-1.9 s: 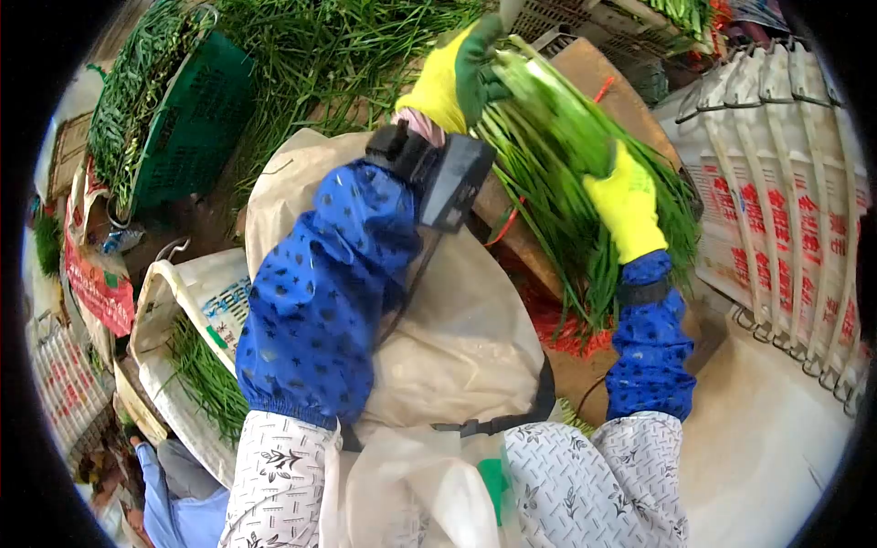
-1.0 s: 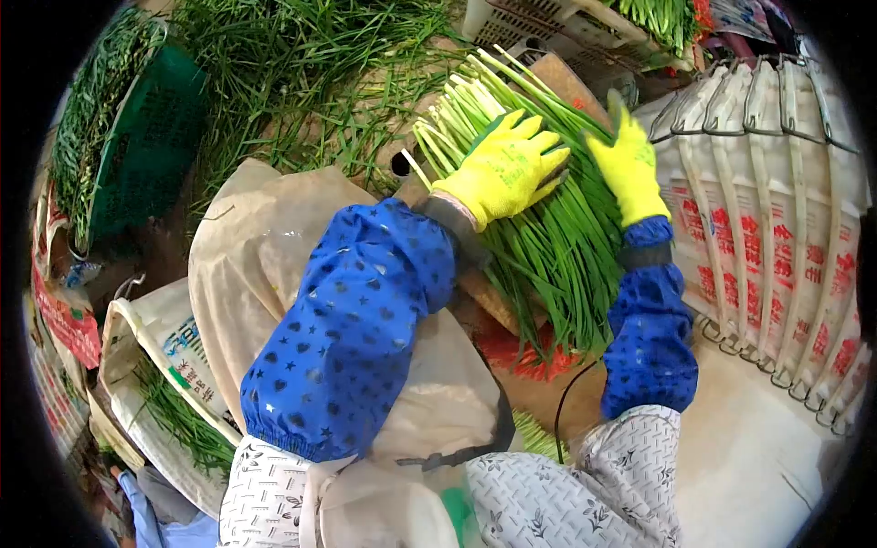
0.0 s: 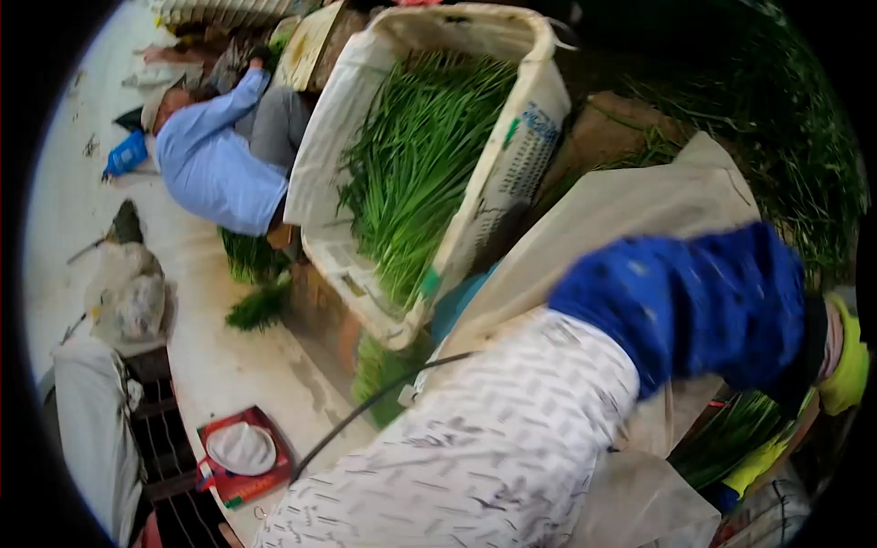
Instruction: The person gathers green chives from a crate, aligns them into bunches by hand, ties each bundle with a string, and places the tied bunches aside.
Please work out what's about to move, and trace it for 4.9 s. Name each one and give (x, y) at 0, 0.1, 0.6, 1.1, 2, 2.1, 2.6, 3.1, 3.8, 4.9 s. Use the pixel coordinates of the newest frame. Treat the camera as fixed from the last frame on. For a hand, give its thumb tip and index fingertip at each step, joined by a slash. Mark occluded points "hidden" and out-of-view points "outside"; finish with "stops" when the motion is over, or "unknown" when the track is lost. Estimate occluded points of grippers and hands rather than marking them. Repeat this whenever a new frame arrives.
bunch of green chives: hidden hidden (420, 220) (411, 213) (363, 180) (360, 190) (371, 240) (411, 96) (571, 193) (779, 178)
left hand: (810, 378)/(819, 361) (806, 297)/(814, 270) (401, 269)/(379, 242) (381, 268)/(368, 241) (400, 270)/(390, 249) (373, 251)/(356, 221) (377, 256)/(374, 235) (355, 210)/(322, 175) (457, 281)/(516, 249) (757, 133)/(753, 128)
right hand: (781, 404)/(791, 393) (782, 395)/(793, 383) (808, 351)/(820, 336) (437, 206)/(388, 158) (365, 191)/(357, 159) (364, 201)/(349, 166) (377, 251)/(355, 227) (412, 22)/(407, 15) (765, 86)/(740, 64) (762, 169)/(771, 159)

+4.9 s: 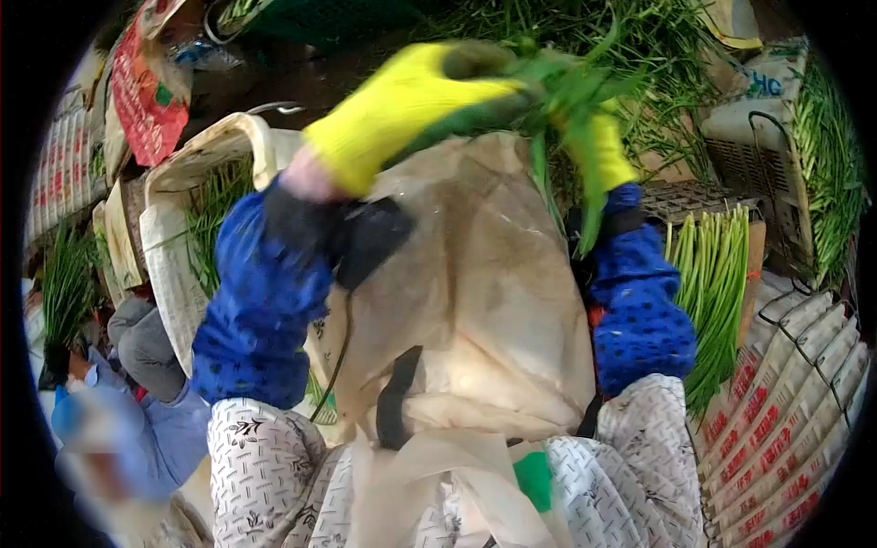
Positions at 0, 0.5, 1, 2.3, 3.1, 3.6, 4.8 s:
bunch of green chives: (575, 103) (634, 80) (446, 482) (401, 271) (363, 290) (371, 296) (357, 307)
left hand: (506, 94)/(507, 77) (280, 401)/(361, 303) (442, 491)/(547, 453) (348, 424)/(345, 411) (312, 403)/(311, 364) (324, 400)/(320, 354) (348, 417)/(348, 374)
right hand: (554, 95)/(560, 74) (620, 66)/(636, 60) (445, 444)/(411, 465) (716, 32)/(687, 24) (610, 3)/outside (605, 70)/(605, 17) (576, 58)/(608, 5)

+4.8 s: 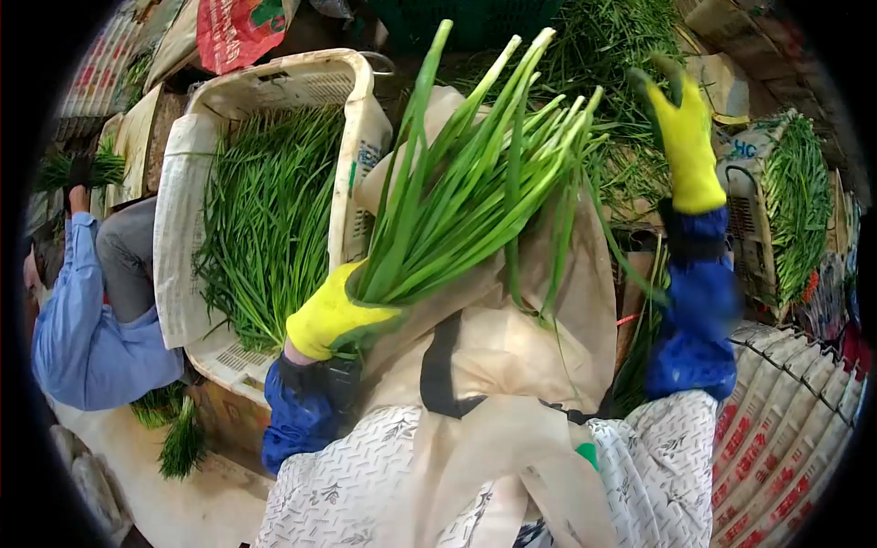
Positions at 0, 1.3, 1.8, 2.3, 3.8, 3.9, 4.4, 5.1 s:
bunch of green chives: (452, 205) (448, 189) (442, 174) (456, 194) (443, 194) (450, 192) (437, 192) (440, 188)
left hand: (403, 320)/(407, 281) (395, 290)/(402, 250) (403, 290)/(410, 250) (408, 309)/(411, 281) (376, 297)/(389, 262) (381, 296)/(396, 256) (366, 295)/(379, 248) (390, 299)/(402, 258)
right hand: (637, 84)/(654, 63) (661, 136)/(661, 126) (536, 155)/(530, 127) (584, 168)/(572, 138) (592, 171)/(615, 149) (548, 207)/(577, 178) (602, 171)/(607, 167) (641, 99)/(635, 93)

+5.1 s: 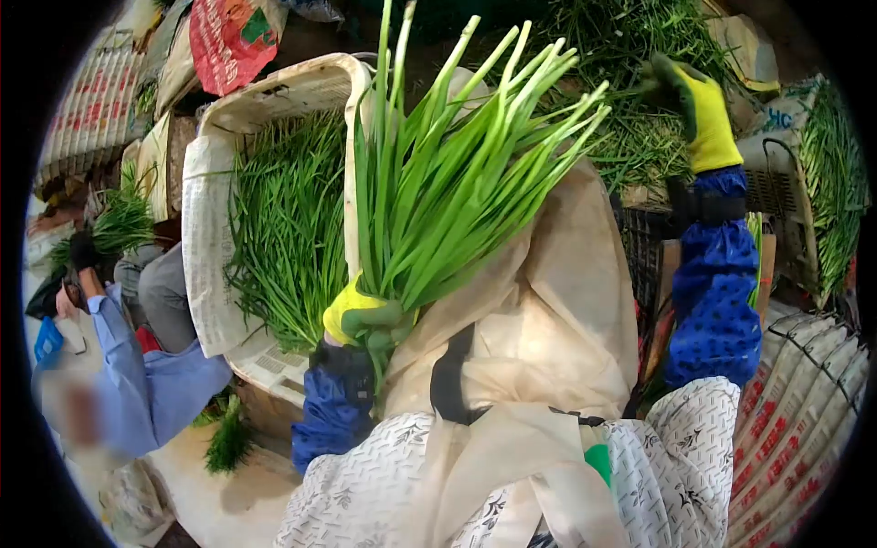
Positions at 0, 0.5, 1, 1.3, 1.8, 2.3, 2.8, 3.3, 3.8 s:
bunch of green chives: (445, 192) (443, 203) (455, 205) (466, 195) (466, 161) (503, 212) (463, 222) (483, 229) (474, 220)
left hand: (400, 314)/(413, 269) (410, 315)/(418, 278) (410, 318)/(414, 271) (410, 313)/(420, 263) (380, 278)/(379, 221) (388, 266)/(433, 212) (396, 275)/(429, 228) (406, 273)/(430, 229) (407, 271)/(438, 225)
right hand: (663, 69)/(655, 63) (515, 97)/(504, 80) (698, 61)/(671, 44) (615, 128)/(614, 108) (572, 144)/(572, 110) (669, 171)/(664, 152) (537, 226)/(566, 196) (601, 194)/(599, 180) (548, 221)/(555, 197)

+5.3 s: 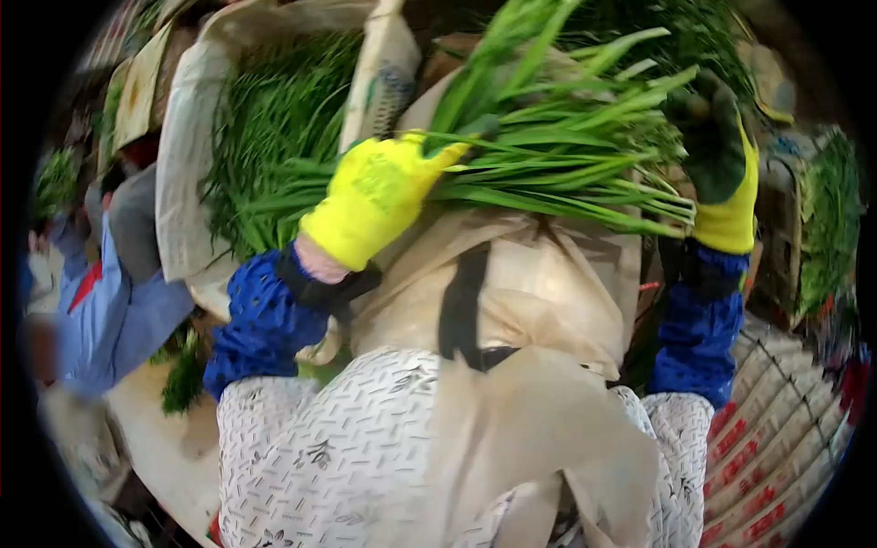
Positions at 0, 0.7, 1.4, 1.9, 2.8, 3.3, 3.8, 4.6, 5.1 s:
bunch of green chives: (514, 151) (523, 137) (749, 138) (576, 126) (469, 126) (480, 130) (468, 117) (484, 140) (478, 126)
left hand: (408, 188)/(453, 143) (383, 171)/(433, 91) (645, 252)/(682, 122) (435, 43)/(508, 11) (381, 38)/(419, 1) (388, 17)/outside (416, 28)/outside (418, 63)/outside (433, 58)/outside
right hand: (723, 108)/(701, 82) (701, 253)/(628, 263) (792, 147)/(743, 74) (591, 204)/(631, 116) (480, 76)/outside (508, 150)/(508, 92) outside (491, 65)/(488, 66) (514, 66)/(516, 69)

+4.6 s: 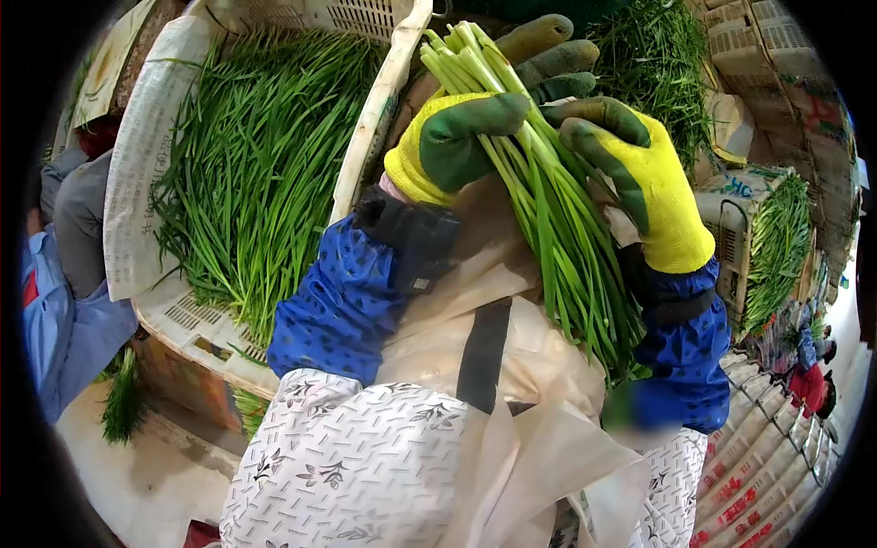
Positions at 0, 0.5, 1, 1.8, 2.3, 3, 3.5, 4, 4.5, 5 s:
bunch of green chives: (551, 203) (553, 190) (577, 207) (735, 389) (697, 337) hidden hidden hidden hidden hidden
large bundle of trimmed chives: (671, 321) (671, 321) (671, 321) (671, 321) (671, 321) (666, 331) (653, 328) (655, 331) (657, 330) (648, 349)
left hand: (517, 111)/(547, 40) (546, 117)/(571, 52) (538, 75)/(573, 57) (752, 280)/(756, 263) (714, 266)/(715, 260) (718, 340)/(723, 330) (693, 327)/(694, 314) (691, 327)/(693, 311) (696, 325)/(702, 312) (696, 330)/(691, 321)
right hand: (573, 131)/(558, 126) (591, 136)/(584, 136) (573, 214)/(674, 123) (719, 396)/(737, 385) (690, 353)/(709, 342) (675, 342)/(691, 332) (702, 305)/(703, 309) (716, 330)/(708, 329) (713, 324)/(716, 319) (657, 339)/(659, 328)

